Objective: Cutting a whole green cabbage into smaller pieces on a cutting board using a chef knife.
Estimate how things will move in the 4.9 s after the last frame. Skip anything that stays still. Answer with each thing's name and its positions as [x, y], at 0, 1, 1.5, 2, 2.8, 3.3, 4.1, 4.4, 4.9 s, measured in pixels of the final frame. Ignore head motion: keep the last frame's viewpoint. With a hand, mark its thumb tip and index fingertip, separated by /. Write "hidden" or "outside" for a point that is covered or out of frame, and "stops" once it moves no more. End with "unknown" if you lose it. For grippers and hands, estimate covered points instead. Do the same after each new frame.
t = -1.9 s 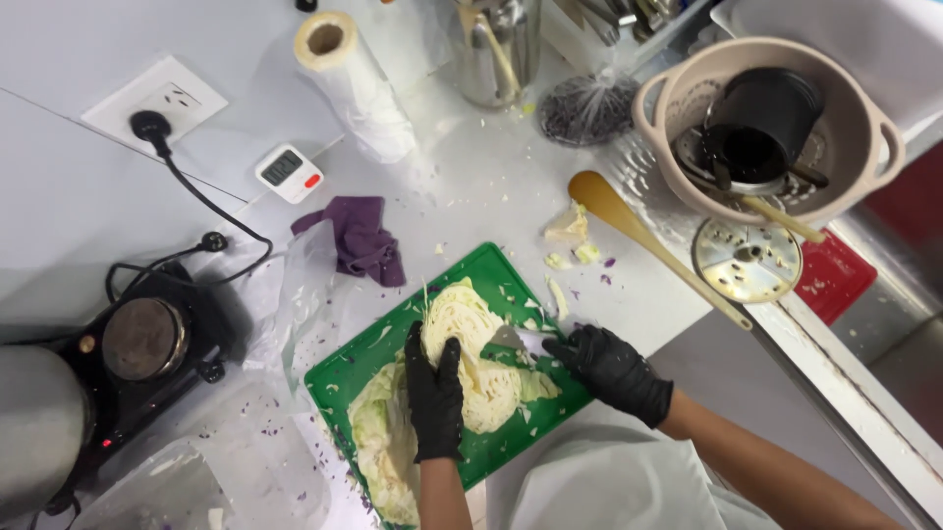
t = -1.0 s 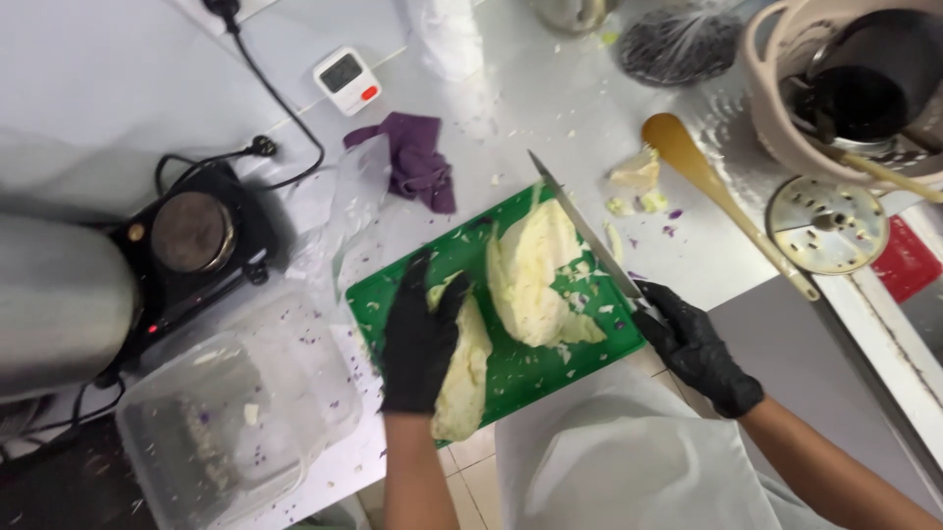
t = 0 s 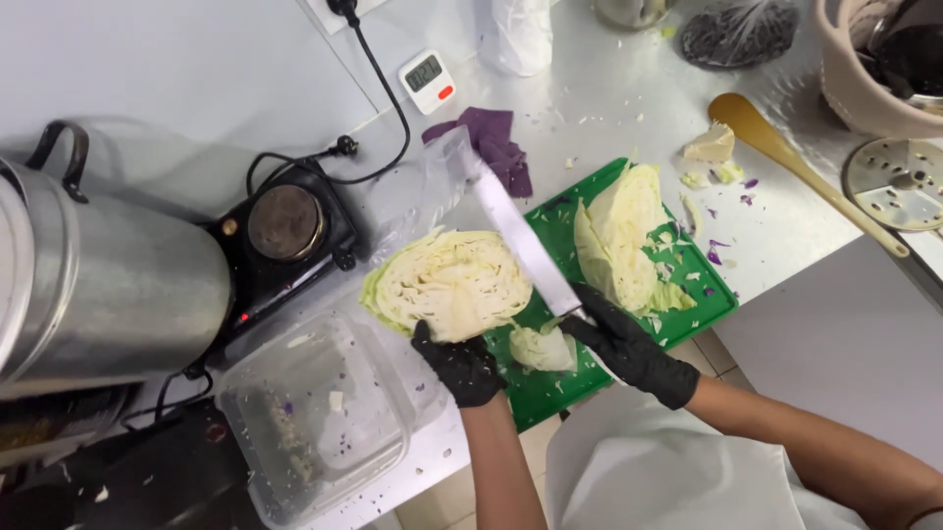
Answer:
white-handled chef knife: [528, 250] [520, 249] [590, 315] [649, 354] [604, 337] [573, 330] [595, 321] [600, 324] [603, 343]
green cabbage half: [446, 284] [489, 322] [520, 349] [515, 342] [515, 342] [518, 329] [526, 334] [514, 338] [499, 331]
left hand: [420, 327]/[426, 295] [500, 361]/[443, 350] [515, 379]/[465, 310] [513, 343]/[485, 292] [521, 347]/[480, 295] [534, 346]/[477, 292] [530, 343]/[484, 291] [507, 339]/[474, 295] [499, 328]/[456, 300]
right hand: [572, 332]/[568, 293] [560, 314]/[561, 272] [663, 373]/[655, 336] [772, 371]/[719, 345] [736, 343]/[649, 328] [691, 373]/[617, 325] [691, 309]/[623, 311] [695, 327]/[641, 322] [702, 380]/[674, 362]

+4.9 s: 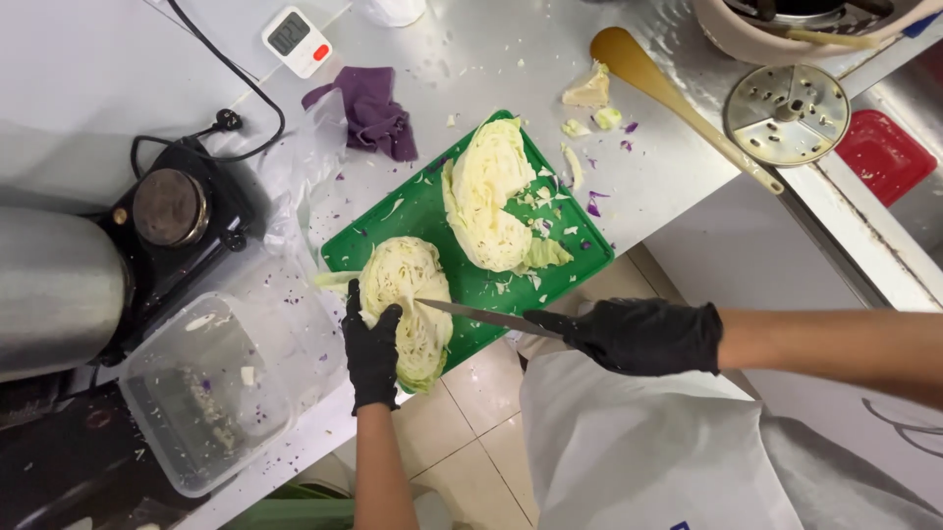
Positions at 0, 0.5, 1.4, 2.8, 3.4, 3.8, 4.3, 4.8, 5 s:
white-handled chef knife: [498, 318] [481, 312] [429, 288] [472, 317] [458, 320] [454, 316] [438, 315] [456, 311] [479, 317]
green cabbage half: [407, 306] [418, 293] [410, 282] [419, 297] [414, 299] [411, 302] [416, 293] [421, 275] [424, 284]
left hand: [400, 307]/[358, 279] [416, 300]/[360, 276] [430, 291]/[366, 275] [425, 298]/[368, 279] [414, 297]/[368, 273] [407, 299]/[357, 288] [436, 306]/[363, 277] [453, 301]/[379, 265] [446, 302]/[375, 265]
right hand: [591, 351]/[566, 334] [588, 325]/[539, 308] [492, 300]/[482, 292] [565, 346]/[506, 322] [547, 351]/[499, 322] [540, 331]/[488, 314] [528, 348]/[475, 308] [554, 360]/[498, 310] [575, 362]/[519, 322]

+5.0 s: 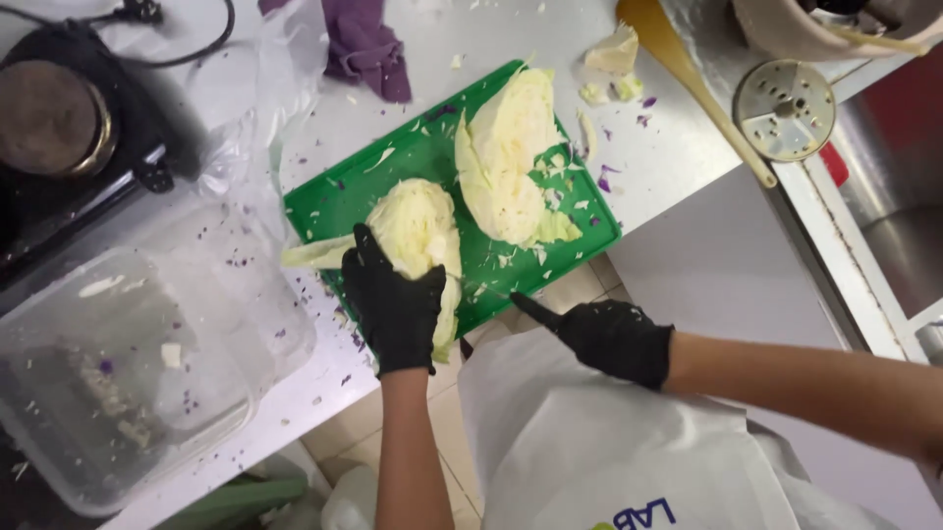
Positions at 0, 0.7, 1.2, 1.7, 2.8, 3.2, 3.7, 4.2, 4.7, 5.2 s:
white-handled chef knife: [494, 290] [481, 292] [471, 293] [467, 264] [449, 211] stops
green cabbage half: [417, 250] [394, 271] [400, 271] [411, 260] [379, 280] [380, 268] [373, 266] [368, 274] [342, 272] [368, 203]
cabbage core wedge: hidden hidden hidden hidden [416, 264] [416, 264] [426, 254] [548, 213] [682, 176] [652, 116]
left hand: [442, 272]/[357, 226] [398, 294]/[353, 210] [410, 296]/[360, 215] [420, 294]/[367, 214] [391, 296]/[333, 240] [401, 297]/[328, 257] [397, 289]/[320, 256] [392, 284]/[318, 252] [351, 294]/[276, 263] [498, 290]/[482, 234]
right hand: [585, 336]/[524, 294] [643, 275]/[553, 291] [631, 278]/[537, 287] [548, 294]/[495, 266] [414, 285]/[428, 239] [393, 292]/[428, 237] [417, 277]/[442, 240] [515, 225]/[557, 162] [678, 188]/[701, 160] [634, 116]/[644, 90]

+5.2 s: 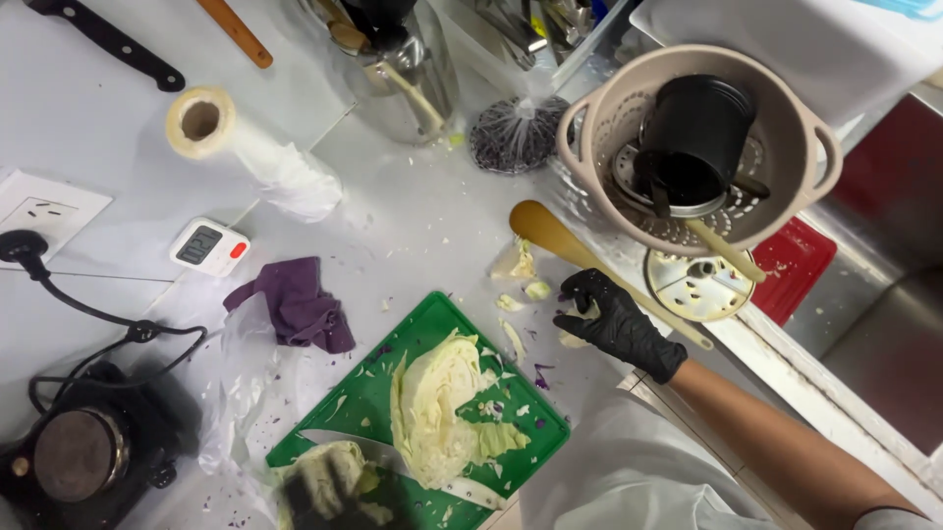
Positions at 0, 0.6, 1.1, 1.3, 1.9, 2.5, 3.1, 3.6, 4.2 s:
green cabbage half: [332, 483] [361, 448] stops
cabbage core wedge: [578, 317] [560, 300] [545, 287] [548, 305] [741, 461] outside outside outside outside
cabbage core wedge: [514, 261] [514, 261] [508, 269] [503, 282] [694, 424] outside outside outside outside
small cabbage scraps: [525, 294] [508, 306] [523, 346] [530, 366] [560, 446] hidden hidden hidden hidden
left hand: [467, 529]/[435, 483] [524, 334]/[513, 309] [513, 312]/[501, 297] [504, 312]/[478, 298] [580, 429]/[578, 401] outside outside outside outside
right hand: [559, 322]/[565, 293] [540, 308]/[547, 284] [520, 277]/[513, 234] [518, 299]/[505, 268] [772, 462]/[678, 389] outside outside outside outside

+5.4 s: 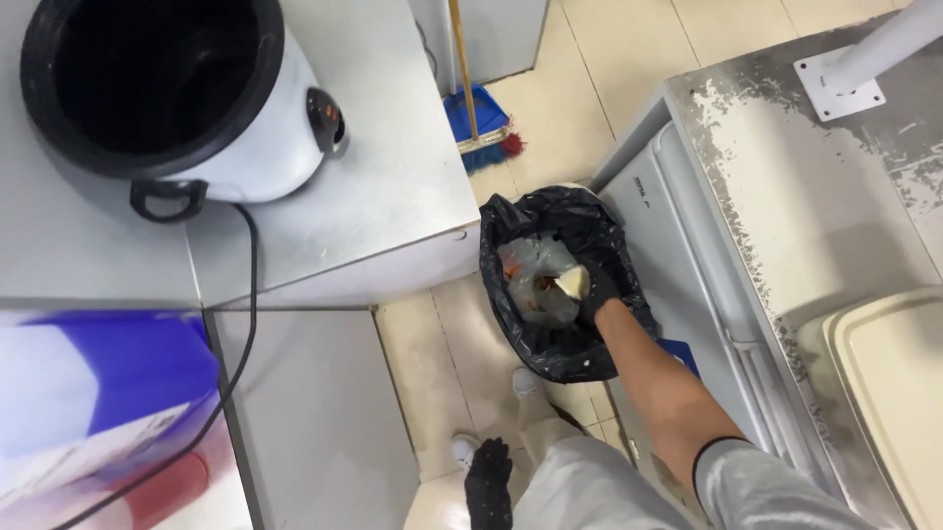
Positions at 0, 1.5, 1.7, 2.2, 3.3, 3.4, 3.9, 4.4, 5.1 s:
left hand: [478, 454]/[489, 437] outside outside outside unknown
right hand: [580, 252]/[563, 254] outside outside outside unknown

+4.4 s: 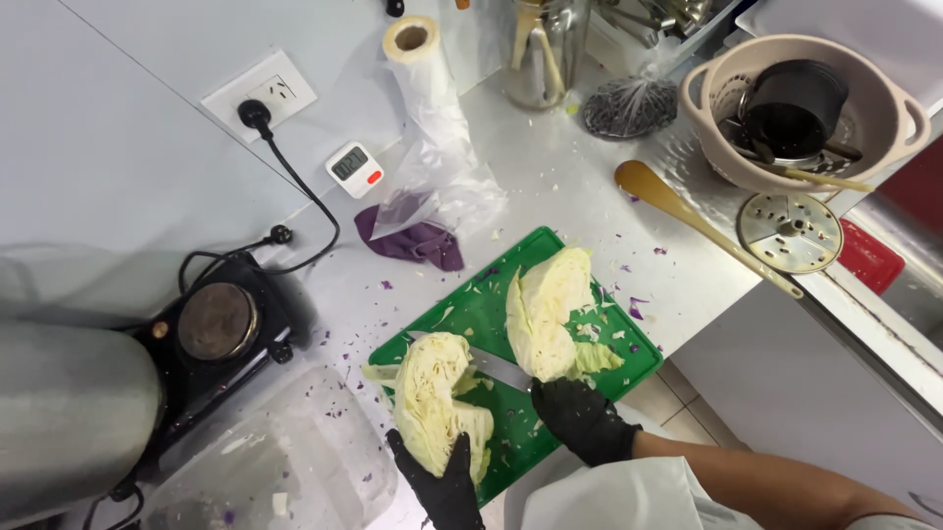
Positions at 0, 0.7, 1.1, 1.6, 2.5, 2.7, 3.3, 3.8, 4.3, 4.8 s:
white-handled chef knife: [504, 371] [640, 402] [625, 226] [597, 207] [597, 125] [569, 180] [488, 309] [542, 288] [555, 277] [541, 298]
green cabbage half: [547, 312] [547, 312] [547, 312] [557, 284] [611, 197] [605, 174] [601, 203] stops
green cabbage half: [439, 405] [434, 405] [436, 400] [435, 388] [435, 388] [435, 388] [465, 370] [477, 364] [482, 387] [482, 387]
loose cabbage leaf: [380, 374] [380, 374] [380, 374] [380, 374] [380, 374] [380, 374] [380, 374] [380, 374] [464, 321] [405, 322]
left hand: [465, 438]/[394, 434] [455, 441]/[396, 430] [460, 443]/[382, 439] [562, 327]/[505, 288] [495, 340]/[459, 311] [390, 434]/[370, 418] [508, 403]/[418, 361] [523, 403]/[482, 357] [472, 327]/[455, 321] [428, 439]/[421, 393]
right hand: [557, 409]/[539, 386] [675, 424]/[627, 371] [620, 320]/[632, 289] [580, 305]/[590, 259] [621, 195]/[630, 172] [594, 244]/[594, 212] [523, 373]/[514, 366] [574, 364]/[558, 338] [594, 355]/[580, 342] [601, 362]/[589, 343]

